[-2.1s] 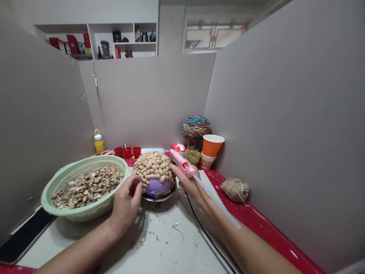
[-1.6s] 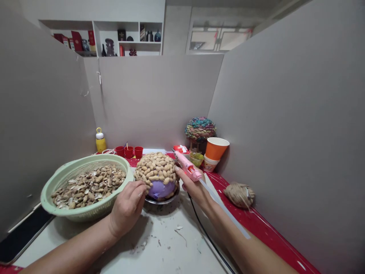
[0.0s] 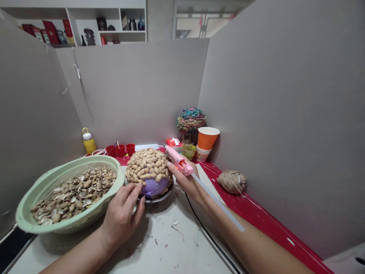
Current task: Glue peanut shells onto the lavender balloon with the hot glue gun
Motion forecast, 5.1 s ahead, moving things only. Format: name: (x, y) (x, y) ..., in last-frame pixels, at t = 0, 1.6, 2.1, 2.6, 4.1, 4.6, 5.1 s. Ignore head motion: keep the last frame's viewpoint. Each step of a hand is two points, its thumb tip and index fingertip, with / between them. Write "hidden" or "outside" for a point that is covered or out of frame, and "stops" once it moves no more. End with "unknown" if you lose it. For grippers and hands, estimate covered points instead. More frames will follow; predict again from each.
pink hot glue gun: (179, 161) (179, 161) hidden hidden (204, 166) (207, 167) (200, 169)
left hand: (140, 198)/(145, 185) (136, 205)/(136, 187) (142, 232)/(145, 245) (156, 249)/(151, 260) (152, 237)/(143, 248) (154, 247)/(145, 254) (159, 248)/(151, 248)

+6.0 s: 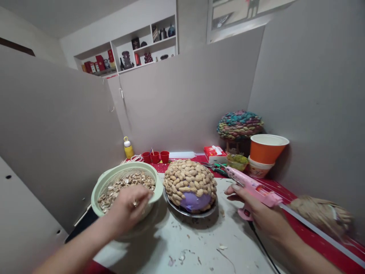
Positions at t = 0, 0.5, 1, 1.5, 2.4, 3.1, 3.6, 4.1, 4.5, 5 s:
peanut shell: hidden hidden (126, 176) (128, 171) (181, 199) (195, 193) (191, 192) (191, 192) (190, 193) (192, 190)
left hand: (149, 198)/(154, 201) (135, 186)/(134, 182) (128, 179)/(127, 173) (130, 173)/(130, 169) (181, 198)/(174, 198) (197, 196)/(190, 196) (190, 199)/(187, 193) (186, 198)/(191, 194) (181, 196)/(188, 192) (185, 195)/(190, 188)

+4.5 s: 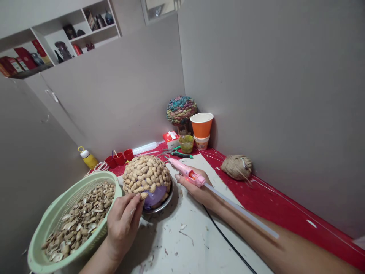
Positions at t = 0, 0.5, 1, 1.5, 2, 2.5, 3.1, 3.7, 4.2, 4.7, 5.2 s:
pink hot glue gun: (187, 173) (187, 174) (187, 175) (186, 175) (200, 206) (188, 209) (190, 193) (177, 132) (181, 187) (187, 200) (182, 209)
peanut shell: (144, 196) (144, 193) (144, 193) (144, 195) (162, 222) (167, 232) (164, 226) (153, 197) (147, 194) (149, 198) (150, 199)
left hand: (137, 202)/(140, 197) (139, 200)/(140, 193) (139, 199)/(139, 194) (139, 200)/(139, 195) (156, 230)/(156, 227) (164, 225)/(165, 225) (170, 232)/(163, 228) (154, 198)/(151, 195) (145, 193)/(145, 190) (147, 198)/(147, 194) (149, 199)/(148, 197)
right hand: (182, 176)/(184, 180) (177, 179)/(182, 183) (178, 179)/(184, 183) (176, 179)/(185, 184) (173, 212)/(171, 205) (164, 221)/(168, 219) (169, 198)/(174, 200) (163, 133)/(170, 140) (168, 196)/(178, 201) (175, 208)/(185, 209) (174, 214)/(184, 215)

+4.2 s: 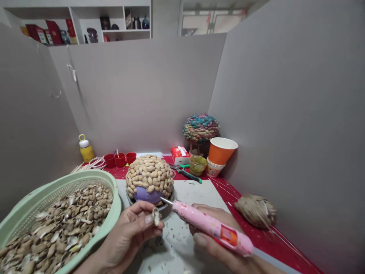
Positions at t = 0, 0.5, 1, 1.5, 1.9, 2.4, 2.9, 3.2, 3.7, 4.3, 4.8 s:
pink hot glue gun: (210, 227) (215, 248) (201, 255) (198, 252) (198, 251) (200, 250) stops
peanut shell: (156, 218) (159, 224) (158, 226) (158, 227) (158, 227) (159, 224) (159, 223) (158, 222) (157, 220) (156, 218) (156, 216)
left hand: (155, 217)/(154, 211) (158, 225)/(155, 217) (158, 226)/(155, 220) (158, 227)/(155, 221) (158, 229)/(155, 221) (158, 226)/(154, 216) (157, 223)/(152, 211) (158, 222)/(152, 210) (156, 221)/(151, 207) (155, 219)/(150, 205) (155, 215)/(150, 204)
right hand: (192, 235)/(201, 243) (199, 256)/(208, 257) (190, 260)/(202, 263) (189, 259)/(204, 263) (186, 254)/(206, 263) (188, 253)/(206, 261) (187, 248)/(209, 257) (188, 249)/(209, 257) (189, 248)/(208, 260) (189, 248)/(209, 261) (189, 249)/(205, 258)

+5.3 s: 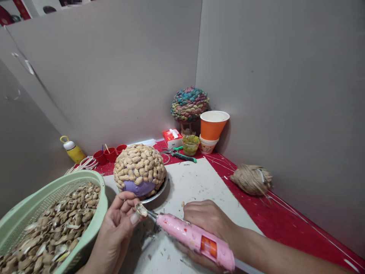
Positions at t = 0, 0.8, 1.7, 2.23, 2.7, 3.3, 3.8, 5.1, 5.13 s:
pink hot glue gun: (193, 238) (196, 242) (192, 242) (192, 242) (192, 242) (191, 239) (190, 239) (160, 135) (159, 137)
peanut shell: (141, 210) (144, 211) (149, 216) (145, 211) (143, 210) (142, 208) (141, 209) (93, 218) (102, 212)
left hand: (139, 212)/(134, 197) (142, 213)/(135, 199) (147, 219)/(139, 203) (142, 216)/(134, 202) (140, 211)/(132, 199) (138, 211)/(131, 199) (138, 211)/(130, 198) (94, 233)/(86, 224) (94, 233)/(86, 224)
right hand: (183, 241)/(201, 243) (182, 240)/(202, 243) (182, 241)/(203, 243) (181, 243)/(202, 241) (182, 242)/(202, 241) (182, 239)/(202, 240) (181, 240)/(201, 240) (149, 141)/(154, 146) (147, 144)/(151, 149)

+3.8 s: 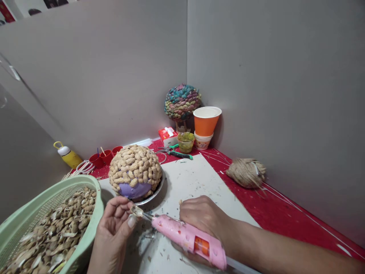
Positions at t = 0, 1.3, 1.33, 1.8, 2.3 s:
pink hot glue gun: (187, 238) (152, 136) (152, 137) (152, 141) (153, 145)
peanut shell: (137, 212) (86, 227) (95, 220) (120, 189) (124, 188)
left hand: (134, 214)/(126, 202) (87, 242)/(78, 233) (87, 242)/(78, 233) (119, 201)/(127, 191) (122, 202)/(129, 191)
right hand: (179, 240)/(198, 239) (142, 143)/(147, 147) (140, 146)/(145, 151) unknown

